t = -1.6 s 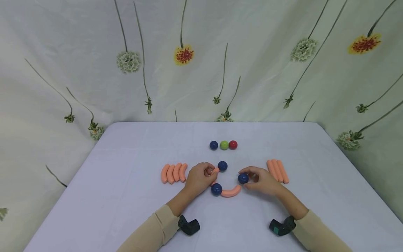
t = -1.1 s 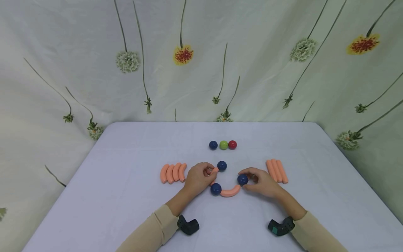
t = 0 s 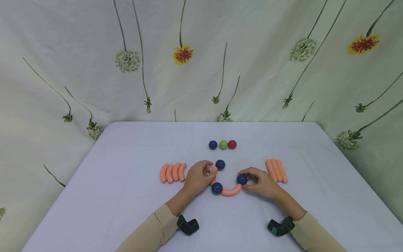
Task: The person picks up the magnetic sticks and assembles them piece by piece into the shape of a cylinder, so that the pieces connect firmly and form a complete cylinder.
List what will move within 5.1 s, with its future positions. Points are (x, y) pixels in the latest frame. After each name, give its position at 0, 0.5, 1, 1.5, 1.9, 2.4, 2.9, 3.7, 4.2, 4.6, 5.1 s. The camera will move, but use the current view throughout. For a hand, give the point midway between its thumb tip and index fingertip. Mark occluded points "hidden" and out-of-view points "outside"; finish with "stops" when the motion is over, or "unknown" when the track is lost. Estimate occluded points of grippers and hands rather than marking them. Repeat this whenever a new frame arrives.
blue magnetic ball: (242, 180) (242, 179) (240, 178) (236, 176) (236, 177) (235, 166) (232, 161) (228, 161) (227, 161) (226, 164) (225, 165)
blue magnetic ball: (217, 188) (217, 189) (217, 190) (215, 192) (216, 192) (229, 188) (238, 184) (243, 181) stops
blue magnetic ball: (220, 165) (218, 165) (216, 166) (213, 168) (212, 167) (211, 169) (213, 174) (216, 179) (218, 182) (219, 188) (220, 189)
curved peach magnetic stick: (212, 175) (212, 176) (211, 178) (208, 179) (208, 183) (216, 185) (224, 187) (230, 188) (232, 189) (234, 192) (235, 193)
curved peach magnetic stick: (232, 192) (233, 191) (232, 192) (228, 193) (229, 193) (239, 179) (241, 171) (239, 168) stops
left hand: (207, 168) (206, 165) (207, 166) (207, 168) (208, 165) (208, 166) (210, 172) (214, 177) (215, 177) (213, 174) (211, 173)
right hand: (232, 180) (232, 179) (230, 178) (220, 194) (221, 193) (230, 183) (229, 175) stops

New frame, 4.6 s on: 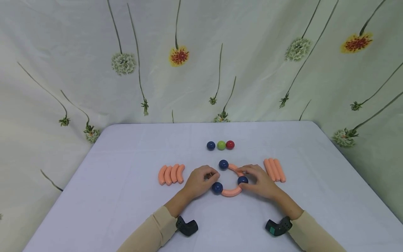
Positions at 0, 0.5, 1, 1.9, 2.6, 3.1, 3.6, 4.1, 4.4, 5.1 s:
curved peach magnetic stick: (180, 174) (180, 174) (181, 172) (181, 171) (187, 171) (201, 172) (209, 172) (211, 170) (211, 171) (214, 178)
left hand: (211, 175) (209, 174) (190, 168) (175, 168) (181, 169) (197, 167) (206, 167) (208, 167) (208, 167) (209, 172)

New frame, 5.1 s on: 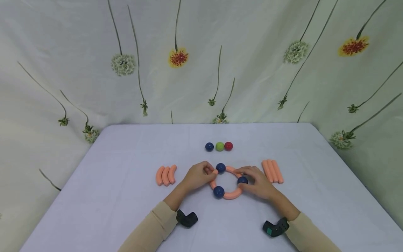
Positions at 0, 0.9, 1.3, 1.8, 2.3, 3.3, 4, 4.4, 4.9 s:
blue magnetic ball: (220, 168) (216, 169) (214, 173) stops
blue magnetic ball: (242, 182) (241, 176) (240, 174) stops
blue magnetic ball: (219, 192) (224, 194) (229, 196) stops
curved peach magnetic stick: (234, 195) (237, 191) (241, 189) stops
curved peach magnetic stick: (213, 178) (214, 184) (216, 189) stops
straight peach magnetic stick: (278, 172) (278, 172) (278, 172) (278, 172) (278, 170) (278, 168) (279, 168) (279, 164) (278, 163)
right hand: (228, 177) (232, 172) (232, 172) (235, 171) (252, 163) (270, 167) (272, 167) (271, 163) (271, 159)

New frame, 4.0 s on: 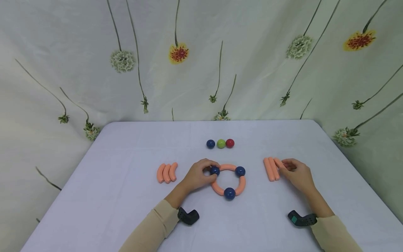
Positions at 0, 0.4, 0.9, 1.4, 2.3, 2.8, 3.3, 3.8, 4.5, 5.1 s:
blue magnetic ball: (230, 193) (230, 193) (230, 193) (230, 193) (230, 193) (230, 193) (230, 193) (230, 193) (223, 192) (217, 190)
curved peach magnetic stick: (242, 185) (242, 185) (242, 185) (242, 185) (242, 185) hidden hidden hidden (236, 188) (230, 192)
curved peach magnetic stick: (217, 188) (217, 188) (217, 188) (217, 188) (217, 188) (217, 188) (217, 188) (217, 188) (213, 182) (210, 178)
straight peach magnetic stick: (281, 166) (281, 162) (280, 161) (270, 162) (244, 174) (234, 183) (233, 183) (233, 183) (228, 182) (220, 180)
right hand: (274, 165) (273, 161) (272, 157) (261, 158) (236, 171) (227, 181) (222, 187) (221, 192) (218, 190) (213, 189)

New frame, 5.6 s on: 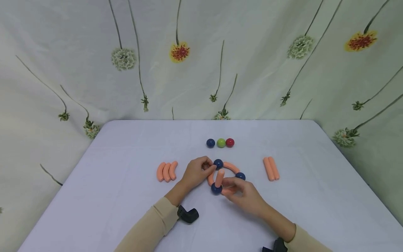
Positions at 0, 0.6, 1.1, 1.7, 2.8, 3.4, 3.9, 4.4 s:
blue magnetic ball: (240, 177) (240, 178) (240, 178) (237, 181) (233, 188) stops
blue magnetic ball: (216, 189) (216, 189) (216, 188) (210, 182) (206, 180) stops
curved peach magnetic stick: (230, 191) (232, 191) (232, 191) (224, 190) (218, 192) stops
curved peach magnetic stick: (210, 177) (211, 175) (211, 175) (212, 168) stops
straight peach magnetic stick: (219, 178) (219, 179) (220, 178) (212, 173) (207, 172) stops
straight peach magnetic stick: (274, 168) (274, 168) (274, 168) (273, 167) (276, 159) (260, 159) (239, 175) (231, 178)
left hand: (206, 166) (202, 174) (211, 188) (206, 182) (203, 179) stops
right hand: (214, 187) (239, 167) (262, 155) (266, 163) (268, 158) (254, 156) (234, 171) (226, 178)

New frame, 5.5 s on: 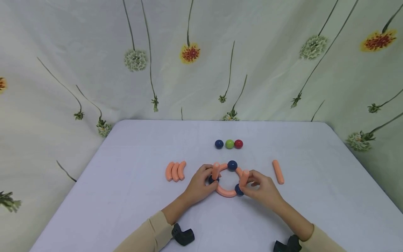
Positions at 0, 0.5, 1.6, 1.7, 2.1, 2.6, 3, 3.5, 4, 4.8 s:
blue magnetic ball: (232, 165) (235, 165) (238, 165) (238, 166) (237, 167) (237, 167) (237, 167) (240, 171) (240, 173) (242, 181)
blue magnetic ball: (239, 190) (238, 190) (226, 184) (225, 184) (223, 184) (220, 184) (220, 184) (218, 183) (217, 183) (215, 184)
blue magnetic ball: (213, 180) (214, 176) (213, 163) (213, 163) (213, 162) (212, 162) (213, 161) (217, 160) (219, 160) (223, 163)
curved peach magnetic stick: (225, 193) (223, 190) (214, 179) (214, 179) (211, 176) (210, 174) (210, 174) (212, 168) (213, 168) (214, 170)
curved peach magnetic stick: (241, 173) (243, 174) (234, 179) (233, 180) (230, 181) (232, 182) (234, 181) (233, 183) (233, 185) (230, 191)
curved peach magnetic stick: (223, 167) (224, 165) (225, 160) (226, 160) (225, 160) (225, 160) (226, 160) (230, 161) (232, 163) (236, 168)
straight peach magnetic stick: (215, 172) (216, 167) (214, 154) (213, 154) (213, 152) (212, 152) (212, 152) (217, 150) (219, 151) (223, 154)
straight peach magnetic stick: (244, 179) (241, 179) (228, 173) (226, 173) (222, 173) (222, 173) (221, 173) (220, 171) (219, 172) (217, 175)
right hand: (233, 184) (231, 187) (217, 183) (215, 183) (212, 181) (224, 180) (245, 173) (259, 167) (269, 163) (269, 166)

